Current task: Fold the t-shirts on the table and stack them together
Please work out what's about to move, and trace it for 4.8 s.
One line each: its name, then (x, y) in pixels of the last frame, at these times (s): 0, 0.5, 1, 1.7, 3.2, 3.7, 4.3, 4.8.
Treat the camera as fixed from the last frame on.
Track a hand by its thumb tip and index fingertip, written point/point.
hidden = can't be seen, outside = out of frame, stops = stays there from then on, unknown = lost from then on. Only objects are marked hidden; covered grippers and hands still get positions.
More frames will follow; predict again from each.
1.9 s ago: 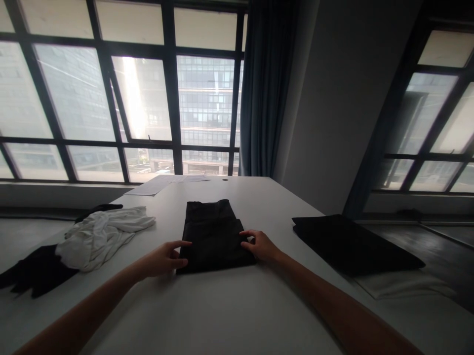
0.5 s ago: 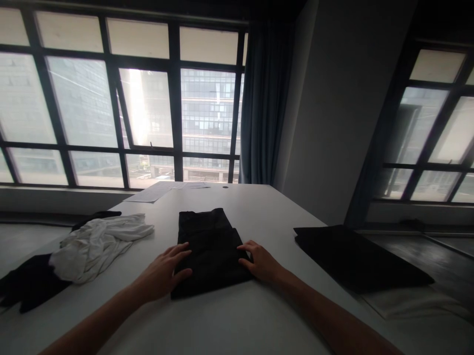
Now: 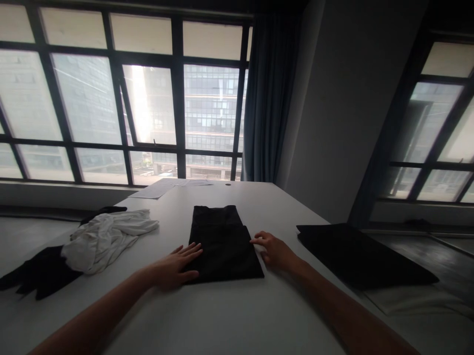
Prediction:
plain black t-shirt: (221, 245) (215, 254) (221, 258) (215, 256) (293, 212) (281, 214) (296, 213) (301, 218)
left hand: (195, 275)/(203, 251) (184, 256)/(193, 257) (190, 247)/(191, 249) (214, 281)/(218, 258) (197, 258)/(195, 245) unknown
right hand: (264, 254)/(249, 244) (251, 251)/(240, 251) (252, 241)/(246, 239) (227, 266)/(221, 250) (278, 221)/(278, 222) (266, 224)/(265, 220) (287, 224)/(289, 224) (255, 245)/(257, 243)

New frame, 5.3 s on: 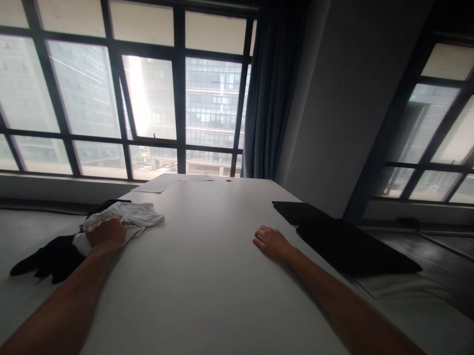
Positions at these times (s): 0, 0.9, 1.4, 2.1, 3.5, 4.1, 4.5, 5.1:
white t-shirt: (122, 222) (225, 256) (212, 237) (217, 233) (218, 261) (213, 271) (214, 277) (218, 248)
left hand: (132, 220)/(133, 219) (200, 263)/(222, 255) (164, 215)/(162, 212) (148, 205)/(147, 214) (173, 240)/(171, 232) (161, 238)/(162, 232) (158, 240)/(157, 238) (184, 218)/(179, 210)
right hand: (254, 240)/(256, 238) (248, 245)/(239, 244) (266, 213)/(263, 213) (284, 212)/(284, 218) (277, 236)/(275, 230) (272, 237)/(271, 223) (282, 250)/(275, 245) (256, 217)/(258, 207)

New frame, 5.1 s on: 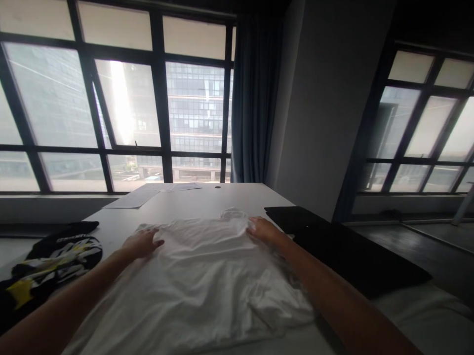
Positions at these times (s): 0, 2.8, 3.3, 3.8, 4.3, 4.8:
white t-shirt: (204, 276) (200, 262) (202, 263) (204, 268) (199, 266) (199, 266)
left hand: (162, 240)/(157, 229) (100, 275)/(105, 261) (87, 302)/(102, 274) (93, 291)/(103, 272) (114, 276)/(118, 270) (106, 266)/(106, 260)
right hand: (247, 230)/(248, 218) (288, 257)/(284, 251) (299, 271)/(292, 254) (319, 279)/(302, 265) (269, 256)/(264, 247) (270, 257)/(265, 248)

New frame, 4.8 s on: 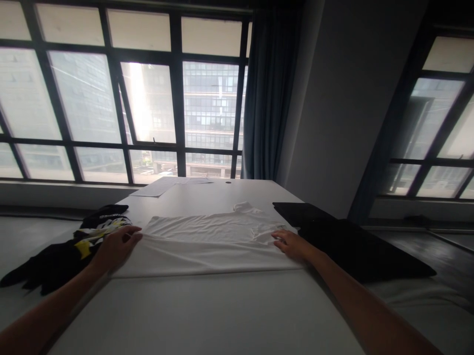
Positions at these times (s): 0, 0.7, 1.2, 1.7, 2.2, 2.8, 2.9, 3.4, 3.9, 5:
white t-shirt: (212, 244) (212, 243) (210, 251) (204, 258) (211, 252) (213, 256) (212, 256) (206, 256) (205, 251) (192, 235)
left hand: (141, 235)/(139, 232) (156, 254)/(161, 240) (157, 237)/(154, 241) (160, 221)/(165, 218) (154, 215)/(154, 216) (144, 234)/(144, 236) (146, 240)/(144, 241) (151, 242)/(154, 237) (143, 242)/(150, 233) (155, 241)/(160, 239)
right hand: (275, 242)/(271, 235) (270, 242)/(267, 233) (261, 226)/(263, 228) (246, 209)/(241, 204) (273, 223)/(273, 220) (279, 245)/(275, 241) (274, 250)/(273, 246) (262, 259)/(263, 260) (256, 243)/(257, 233) (219, 212)/(226, 210)

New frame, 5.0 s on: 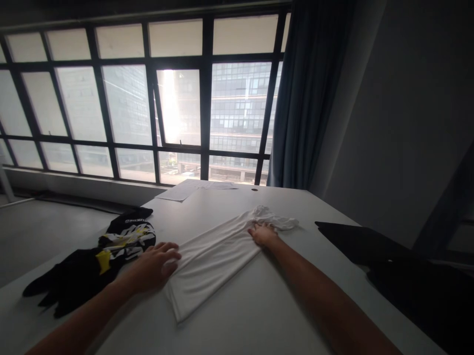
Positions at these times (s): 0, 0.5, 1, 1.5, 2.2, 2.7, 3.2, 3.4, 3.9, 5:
white t-shirt: (217, 256) (247, 261) (272, 282) (277, 285) (291, 300) (284, 289) (283, 295) (283, 294) (279, 306) (272, 289)
left hand: (177, 264)/(182, 260) (205, 295)/(214, 294) (233, 315)/(241, 322) (250, 353)/(248, 344) (264, 353)/(268, 349) outside (241, 329)/(253, 331) (245, 326)/(248, 333) unknown
right hand: (249, 229)/(256, 226) (265, 243)/(266, 238) (312, 302)/(291, 291) (297, 340)/(294, 341) (340, 349)/(340, 346) (292, 326)/(272, 309) (339, 333)/(309, 317) (337, 335)/(311, 323) (328, 327)/(323, 328) (304, 293)/(295, 276)

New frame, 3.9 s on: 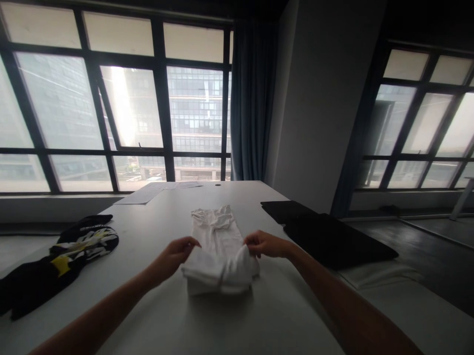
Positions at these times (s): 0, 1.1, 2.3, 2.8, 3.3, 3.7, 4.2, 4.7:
right hand: (245, 255)/(245, 258) (239, 245)/(236, 238) (252, 252)/(238, 246) (248, 251)/(240, 254) (235, 237)/(234, 231) (238, 241)/(231, 234) (216, 244)/(216, 231) (211, 238)/(220, 227)

